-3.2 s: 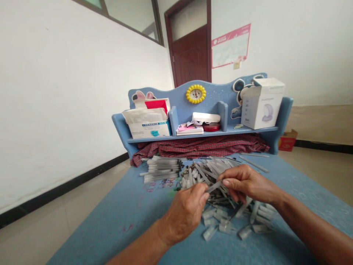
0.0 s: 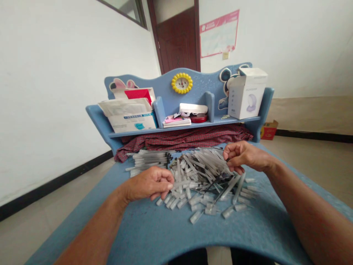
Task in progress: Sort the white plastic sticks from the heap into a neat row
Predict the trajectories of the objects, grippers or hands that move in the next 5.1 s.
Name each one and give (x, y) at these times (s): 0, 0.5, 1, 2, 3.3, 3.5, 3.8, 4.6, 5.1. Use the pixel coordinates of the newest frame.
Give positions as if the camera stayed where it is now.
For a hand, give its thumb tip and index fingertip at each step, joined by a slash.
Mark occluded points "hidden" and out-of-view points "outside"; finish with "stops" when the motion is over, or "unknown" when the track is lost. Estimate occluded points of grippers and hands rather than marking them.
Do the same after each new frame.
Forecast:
translucent white plastic pen barrel: (179, 184) (194, 186) (196, 188) (197, 189) outside (283, 200) (221, 162) hidden hidden
thin pen refill with black end: (222, 156) (221, 162) (224, 179) hidden hidden hidden hidden hidden hidden
left hand: (176, 189)/(171, 192) (190, 195)/(186, 195) (193, 197)/(188, 197) (197, 196)/(195, 196) outside (152, 238)/outside (181, 218)/(179, 221) (151, 178)/(154, 178) (157, 177)/(157, 180)
right hand: (228, 167)/(227, 160) (229, 170)/(226, 166) (231, 178)/(231, 179) (201, 188)/(209, 193) outside (289, 213)/(307, 230) (223, 165)/(230, 174) (212, 167)/(222, 177) (206, 170)/(217, 179)

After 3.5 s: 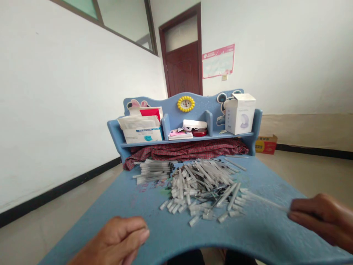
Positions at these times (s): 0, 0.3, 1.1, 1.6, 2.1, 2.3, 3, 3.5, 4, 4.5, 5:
translucent white plastic pen barrel: (268, 202) (218, 170) hidden hidden hidden hidden hidden hidden hidden hidden hidden
left hand: (160, 227)/(142, 254) (182, 217)/(181, 221) (157, 183)/(159, 184) (162, 182)/(162, 185) (190, 190)/(192, 191) (190, 190)/(193, 190) (188, 192)/(192, 190) (190, 190)/(194, 191) stops
right hand: (271, 213)/(287, 228) (219, 172)/(226, 181) (209, 174)/(219, 183) (205, 176)/(214, 184) (198, 176)/(207, 189) (198, 181)/(209, 192) (202, 183)/(211, 197) (201, 185)/(202, 185) (201, 181)/(207, 189) (200, 186)/(203, 187) (201, 181)/(207, 190)

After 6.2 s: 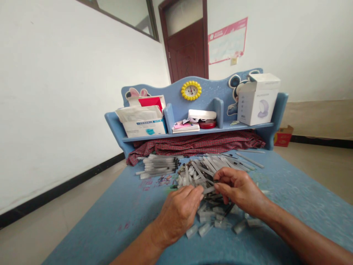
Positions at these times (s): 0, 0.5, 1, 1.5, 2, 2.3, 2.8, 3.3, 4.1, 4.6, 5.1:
translucent white plastic pen barrel: (208, 190) (196, 182) (186, 176) (192, 180) (195, 181) (195, 181) (198, 185) (202, 188) (210, 194) (236, 233) (298, 217)
thin pen refill with black end: hidden (226, 165) (228, 163) (225, 168) (225, 168) (225, 172) (228, 177) hidden hidden hidden hidden
left hand: (200, 197)/(204, 195) (191, 189)/(194, 184) (181, 180)/(184, 179) (187, 186)/(189, 187) (189, 187)/(192, 187) (190, 188)/(193, 186) (192, 190)/(195, 190) (208, 207)/(209, 209) (200, 201)/(198, 202) (222, 236)/(209, 236) (190, 251)/(188, 257)
right hand: (215, 187)/(215, 184) (227, 168)/(229, 165) (230, 165)/(232, 162) (226, 171)/(225, 170) (226, 169)/(226, 171) (228, 173)/(228, 176) (232, 178)/(231, 179) (212, 206)/(216, 207) (223, 189)/(229, 199) (254, 246)/(269, 264) (323, 244)/(328, 260)

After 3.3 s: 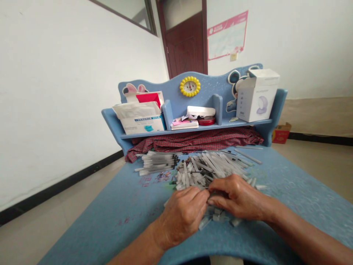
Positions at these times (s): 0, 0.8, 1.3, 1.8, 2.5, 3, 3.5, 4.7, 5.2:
translucent white plastic pen barrel: (201, 184) (208, 189) (233, 226) (294, 210) (219, 163) hidden hidden hidden hidden
left hand: (206, 202)/(207, 204) (199, 196)/(196, 197) (219, 229)/(207, 230) (189, 243)/(186, 249) (192, 219)/(194, 218) (191, 221)/(191, 224) (179, 220)/(182, 224) (168, 171)/(167, 176) (163, 162)/(166, 160)
right hand: (210, 201)/(214, 201) (221, 184)/(227, 193) (251, 237)/(265, 254) (317, 235)/(321, 249) (220, 163)/(227, 164) (255, 214)/(253, 209) (302, 225)/(296, 213) (304, 236)/(295, 223) unknown

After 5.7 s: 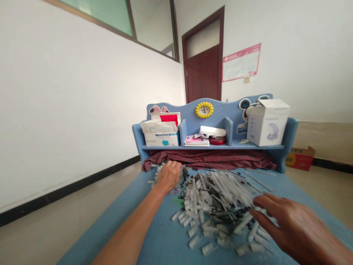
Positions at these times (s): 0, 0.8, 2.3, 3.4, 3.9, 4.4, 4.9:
translucent white plastic pen barrel: hidden (210, 176) (213, 181) (215, 182) (215, 183) stops
left hand: (180, 169)/(181, 169) (203, 181)/(208, 178) (209, 185)/(209, 183) (211, 187)/(211, 185) (210, 187)/(209, 186) stops

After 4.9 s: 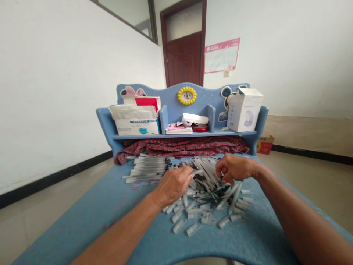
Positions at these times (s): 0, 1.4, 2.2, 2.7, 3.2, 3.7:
translucent white plastic pen barrel: (197, 172) (180, 161) (196, 173) (197, 171) (217, 201) (274, 193)
thin pen refill with black end: (220, 178) (222, 153) hidden hidden hidden hidden
left hand: (193, 176)/(192, 176) (177, 165)/(176, 166) (194, 180)/(193, 181) (188, 176)/(188, 177) (206, 211)/(196, 209) (178, 215)/(166, 225)
right hand: (226, 183)/(222, 180) (227, 153)/(237, 160) (198, 176)/(200, 178) (207, 172)/(212, 175) (236, 208)/(247, 219) (284, 204)/(292, 217)

